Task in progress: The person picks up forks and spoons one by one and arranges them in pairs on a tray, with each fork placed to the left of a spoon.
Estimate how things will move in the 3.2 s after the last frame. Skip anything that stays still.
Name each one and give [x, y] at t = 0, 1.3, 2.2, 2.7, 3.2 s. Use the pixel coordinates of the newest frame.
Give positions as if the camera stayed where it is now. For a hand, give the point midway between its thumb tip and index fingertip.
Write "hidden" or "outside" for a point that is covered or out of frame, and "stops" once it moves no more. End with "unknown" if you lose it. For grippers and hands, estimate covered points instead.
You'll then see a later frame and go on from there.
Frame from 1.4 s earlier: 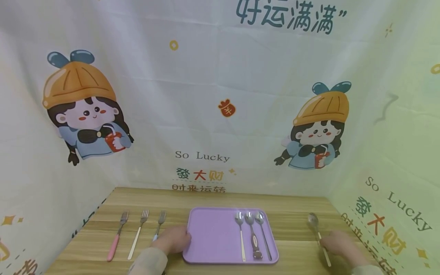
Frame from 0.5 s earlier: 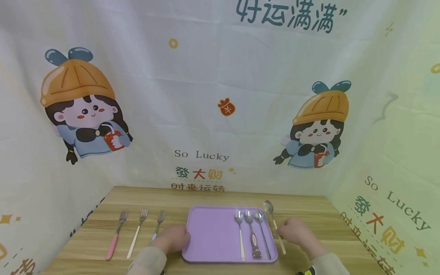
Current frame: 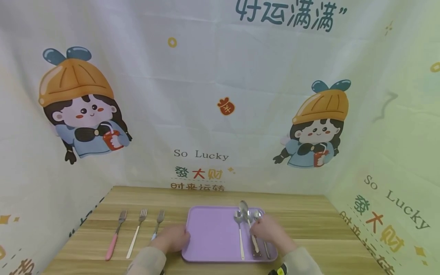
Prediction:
metal spoon with pale handle: [251, 227] [230, 234] stops
right hand: [247, 226] [227, 229] [227, 231] [237, 217] [261, 219]

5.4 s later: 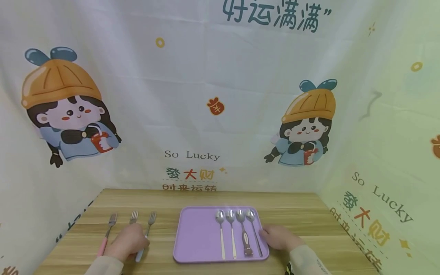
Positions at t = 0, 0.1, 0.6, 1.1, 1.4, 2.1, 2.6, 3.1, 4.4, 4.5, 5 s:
fork with blue handle: [145, 238] [145, 237] [145, 237] [155, 231] [167, 226] [195, 228] [205, 232] [209, 235] stops
left hand: [144, 236] [144, 236] [147, 236] [154, 232] [165, 226] [191, 226] [201, 229] [206, 232] [194, 222] [189, 221] [166, 218]

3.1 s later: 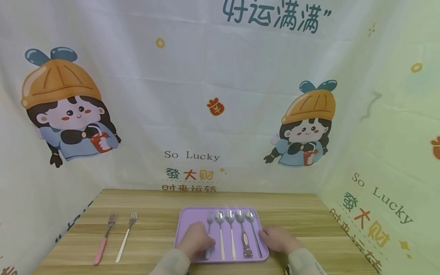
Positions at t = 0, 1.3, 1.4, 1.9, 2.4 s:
left hand: [205, 233] [194, 222] [188, 221] [166, 219] [145, 215]

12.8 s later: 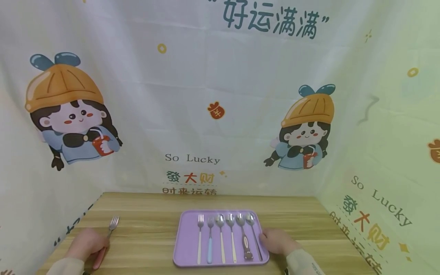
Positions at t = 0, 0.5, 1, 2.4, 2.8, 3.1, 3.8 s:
fork with pink handle: hidden [105, 244] [111, 243] [181, 235] [186, 237] stops

